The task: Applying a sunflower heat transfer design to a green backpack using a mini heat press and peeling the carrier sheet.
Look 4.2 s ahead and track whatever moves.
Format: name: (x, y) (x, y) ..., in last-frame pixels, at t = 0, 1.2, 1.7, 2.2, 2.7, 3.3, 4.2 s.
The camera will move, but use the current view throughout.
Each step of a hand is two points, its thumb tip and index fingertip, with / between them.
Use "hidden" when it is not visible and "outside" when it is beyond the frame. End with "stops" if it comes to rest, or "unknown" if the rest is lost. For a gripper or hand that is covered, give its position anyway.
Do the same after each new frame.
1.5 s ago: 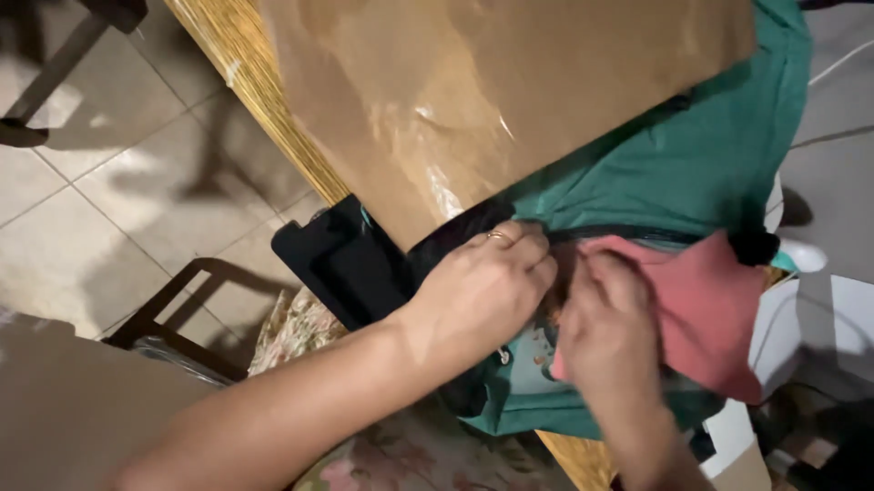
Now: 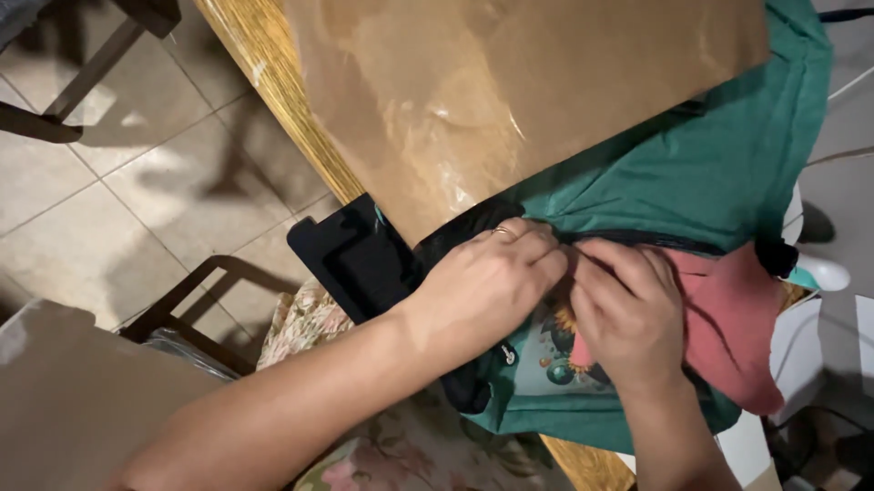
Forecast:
translucent carrier sheet: (557, 348) (556, 334) (557, 334) (565, 330) (575, 326) stops
right hand: (586, 264)/(574, 263) (587, 274)/(578, 272) (593, 274)/(580, 272) (591, 278)/(581, 269) (606, 287)/(588, 281) (611, 292)/(590, 283) (614, 297)/(593, 288)

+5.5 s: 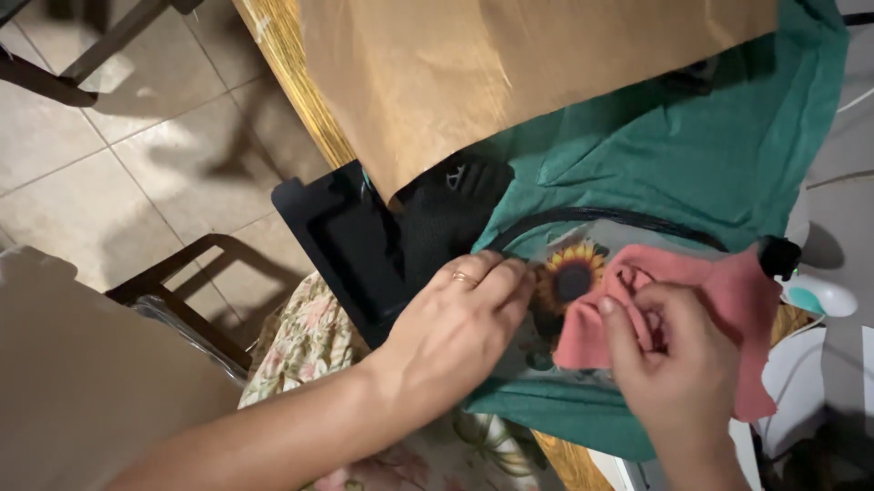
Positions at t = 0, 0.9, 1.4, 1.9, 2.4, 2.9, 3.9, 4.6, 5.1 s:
pink cloth: (690, 284) (685, 299) (690, 300) (701, 307) (711, 305) (732, 308) (738, 308) (682, 305) (773, 310)
translucent carrier sheet: (571, 280) (571, 280) (571, 280) (571, 280) (571, 280) (571, 280) (571, 280) (614, 316) (597, 307)
left hand: (516, 311)/(530, 274) (508, 308)/(526, 274) (510, 310)/(525, 273) (507, 306)/(521, 282) (510, 309)/(528, 276) (506, 313)/(529, 273) (508, 306)/(526, 279) (556, 300)/(568, 263) (547, 333)/(568, 300)
right hand: (610, 300)/(639, 298) (560, 291)/(536, 257) (563, 296)/(536, 264) (600, 340)/(569, 305) (589, 292)/(560, 259) (611, 299)/(579, 264) (614, 279)/(593, 240) (720, 285)/(719, 298) (624, 258)/(627, 240)

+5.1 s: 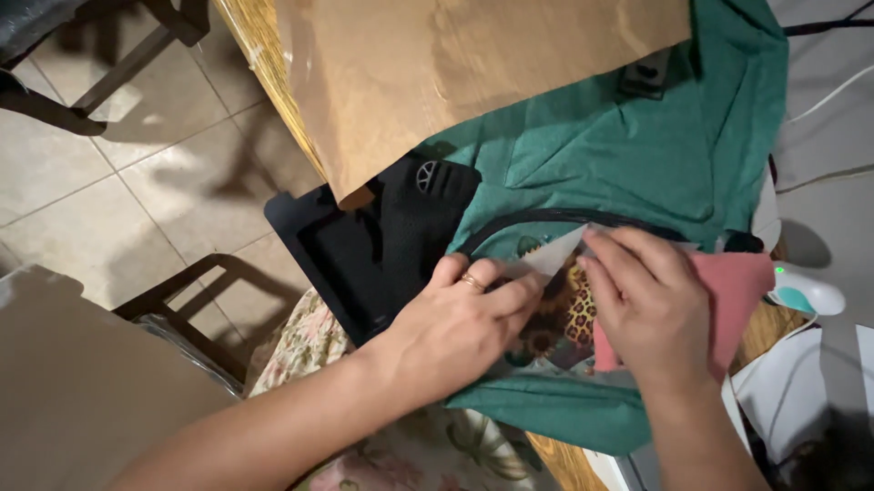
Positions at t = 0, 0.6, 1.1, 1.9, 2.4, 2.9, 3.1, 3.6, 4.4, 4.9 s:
left hand: (520, 326)/(540, 295) (520, 326)/(543, 290) (527, 281)/(555, 251) (518, 261)/(529, 243) (512, 254)/(522, 239) (512, 252)/(524, 233) stops
right hand: (588, 252)/(589, 234) (578, 271)/(561, 262) (574, 280)/(564, 272) (571, 292)/(558, 282) (572, 302)/(555, 285) (575, 306)/(559, 293) (577, 308)/(561, 296) (578, 314)/(566, 303) (587, 322)/(571, 315) (587, 333)/(570, 320)

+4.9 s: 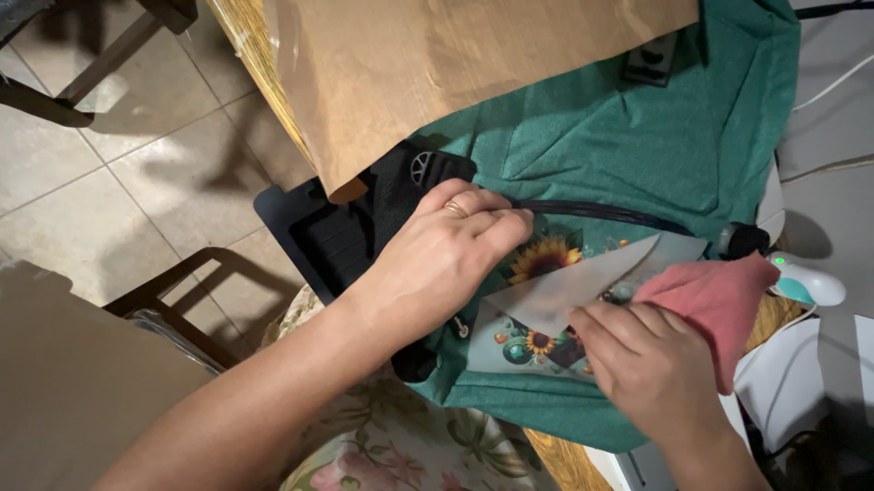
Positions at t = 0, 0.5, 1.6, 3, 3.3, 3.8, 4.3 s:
pink cloth: (718, 297) (717, 298) (716, 306) (725, 325) (695, 390) (762, 307) (756, 318)
translucent carrier sheet: (567, 297) (573, 299) (577, 311) (629, 306) (626, 325) (617, 329) (608, 339)
left hand: (513, 247)/(522, 227) (511, 244)/(522, 227) (511, 244)/(521, 229) (576, 368)/(594, 345) (567, 379)/(576, 361) (556, 375)/(566, 363) (535, 373)/(561, 359)
right hand: (587, 331)/(570, 318) (593, 339)/(572, 323) (605, 358)/(590, 345) (634, 380)/(615, 360) (697, 313)/(697, 276) (709, 316)/(681, 297) (715, 352)/(670, 327)

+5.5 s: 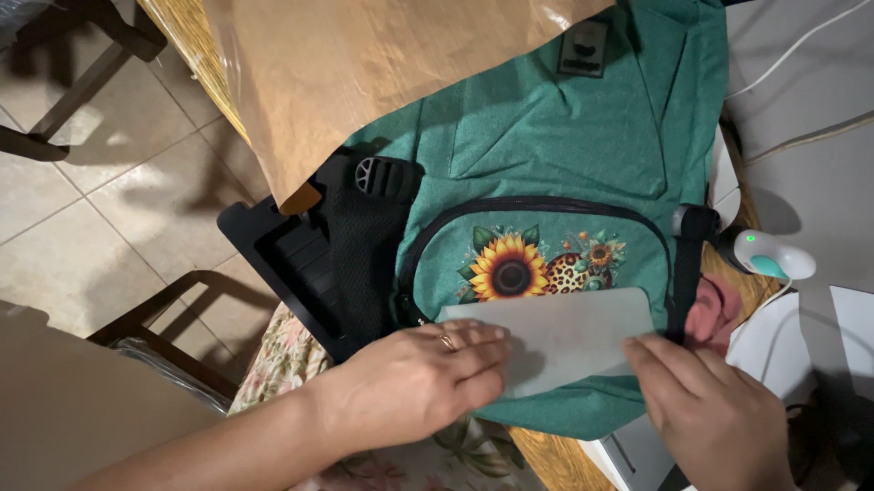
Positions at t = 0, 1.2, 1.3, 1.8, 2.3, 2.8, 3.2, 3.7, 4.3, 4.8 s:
pink cloth: (710, 316) (711, 336) (711, 338) (711, 350) (711, 358) (707, 363) (652, 441) (635, 445) (685, 392) (683, 391)
translucent carrier sheet: (563, 341) (563, 356) (563, 358) (563, 365) (564, 372) (551, 365) (544, 335) (550, 340) (552, 365) (553, 369)
left hand: (488, 382)/(492, 378) (498, 412)/(492, 403) (497, 417)/(492, 406) (496, 427)/(493, 415) (496, 436)/(492, 425) outside (522, 441)/(554, 396) (522, 438)/(547, 398) (517, 433)/(551, 410) (516, 428)/(550, 412)
right hand: (648, 361)/(629, 344) (667, 397)/(635, 364) (664, 395)/(635, 366) (670, 410)/(637, 376) (671, 420)/(637, 384) (653, 410)/(613, 361) (646, 369)/(622, 333) (637, 381)/(614, 349) (625, 420)/(591, 388) (606, 425)/(584, 390)

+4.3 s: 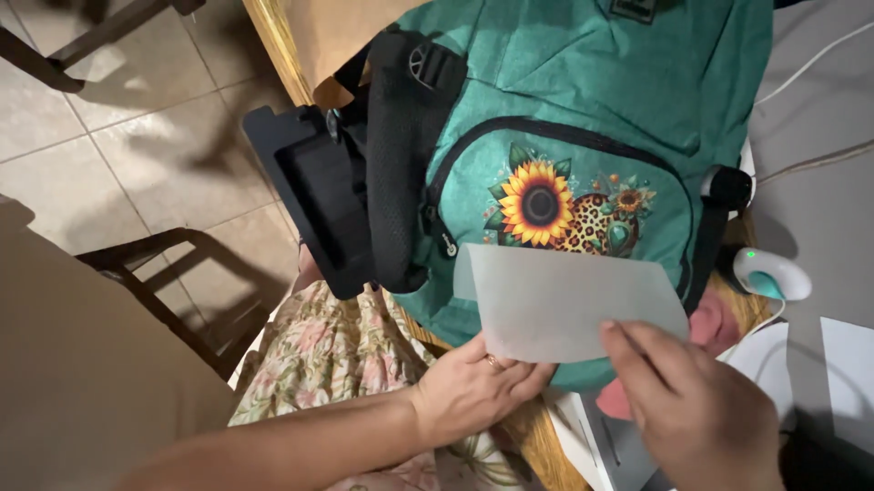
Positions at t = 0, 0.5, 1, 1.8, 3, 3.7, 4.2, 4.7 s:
pink cloth: (707, 330) (704, 331) (698, 341) (691, 352) (692, 359) (691, 364) (690, 368) (689, 376)
translucent carrier sheet: (568, 303) (568, 308) (566, 317) (565, 324) (567, 338) (565, 348) (566, 354) (567, 363)
right hand: (639, 363)/(608, 325) (617, 370)/(599, 328) (601, 377)/(598, 338) (632, 386)/(596, 344) (605, 392)/(599, 359) (595, 401)/(600, 372) (592, 414)/(597, 382) (595, 425)/(597, 396)

